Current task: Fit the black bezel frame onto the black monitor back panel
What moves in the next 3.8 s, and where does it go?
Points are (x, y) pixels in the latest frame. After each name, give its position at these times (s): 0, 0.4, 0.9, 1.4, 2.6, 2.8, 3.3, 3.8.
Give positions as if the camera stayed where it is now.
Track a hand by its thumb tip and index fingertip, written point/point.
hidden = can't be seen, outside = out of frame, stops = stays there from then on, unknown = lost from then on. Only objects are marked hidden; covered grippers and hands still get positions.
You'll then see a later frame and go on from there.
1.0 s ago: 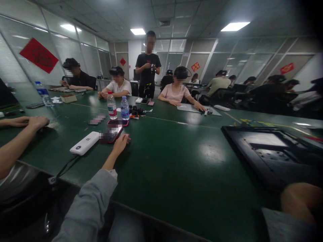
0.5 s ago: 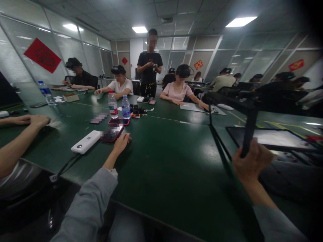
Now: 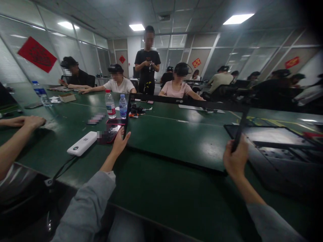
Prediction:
black rectangular bezel frame: (177, 133) (167, 138) (166, 141) (165, 142) (163, 140) (164, 140) (163, 140) (164, 136)
left hand: (162, 131)/(158, 126) (161, 136)/(162, 135) (160, 138)/(160, 137) (160, 139)/(160, 136) (160, 140)/(158, 135) (159, 140)/(157, 136) (158, 139)/(158, 136) (158, 136)/(158, 131)

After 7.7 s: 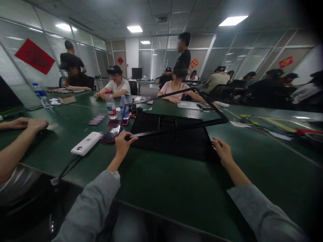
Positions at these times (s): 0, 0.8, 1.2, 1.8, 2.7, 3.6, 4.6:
black rectangular bezel frame: (172, 116) (170, 130) (172, 130) (171, 131) (165, 134) stops
black monitor back panel: hidden (171, 133) (171, 133) (171, 133) (165, 135) stops
left hand: (170, 135)/(164, 135) (177, 143)/(171, 139) (178, 146)/(173, 142) (175, 141)/(172, 137) (160, 135)/(158, 132) stops

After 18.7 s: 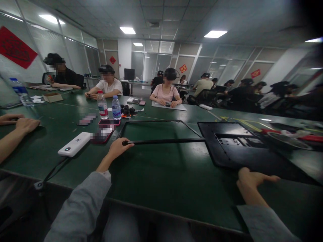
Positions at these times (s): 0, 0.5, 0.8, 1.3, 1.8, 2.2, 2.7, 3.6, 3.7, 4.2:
black rectangular bezel frame: (159, 130) (163, 114) (166, 115) (166, 128) (163, 126) (162, 127) (159, 133) stops
black monitor back panel: hidden (192, 138) (162, 135) (161, 131) (161, 131) (161, 131) (160, 134) stops
left hand: (166, 143)/(162, 142) (164, 137)/(161, 136) (164, 138)/(159, 136) (168, 143)/(164, 138) (162, 139)/(161, 137) (166, 140)/(160, 141) (154, 133)/(150, 128) (153, 133)/(153, 129) (153, 133)/(153, 129) (152, 135)/(149, 131)

